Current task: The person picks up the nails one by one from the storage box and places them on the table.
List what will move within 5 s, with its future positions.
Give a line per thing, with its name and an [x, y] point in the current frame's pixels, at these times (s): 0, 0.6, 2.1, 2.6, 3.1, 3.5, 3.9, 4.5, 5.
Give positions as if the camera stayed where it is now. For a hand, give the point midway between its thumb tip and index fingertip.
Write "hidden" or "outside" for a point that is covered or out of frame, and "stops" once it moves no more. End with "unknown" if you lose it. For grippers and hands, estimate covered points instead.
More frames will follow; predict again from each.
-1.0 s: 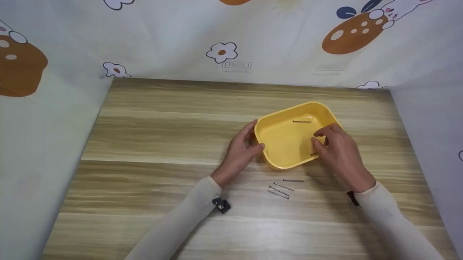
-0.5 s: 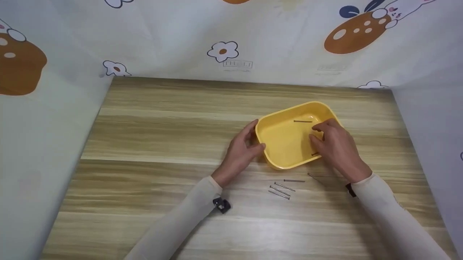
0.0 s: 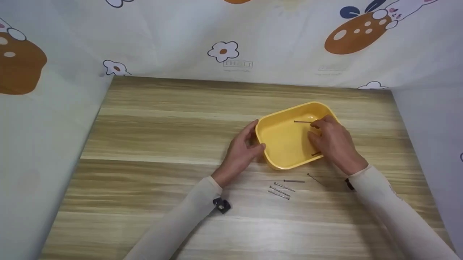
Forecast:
thin metal nail: [303, 122] [303, 122] [303, 126] [304, 127] [307, 127] [308, 129] [307, 131] [302, 138] [302, 140]
right hand: [310, 132] [308, 129] [307, 131] [312, 133] [313, 135] [316, 137] [314, 139] [310, 147] [310, 149]

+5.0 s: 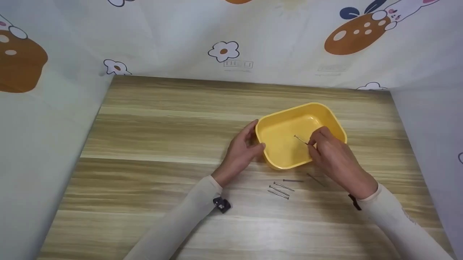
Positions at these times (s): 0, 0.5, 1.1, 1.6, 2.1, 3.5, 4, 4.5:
thin metal nail: [302, 140] [302, 145] [301, 155] [301, 161] [301, 168] [300, 186] [302, 191] [300, 191]
right hand: [309, 149] [310, 153] [309, 165] [307, 169] [309, 176] [306, 193] stops

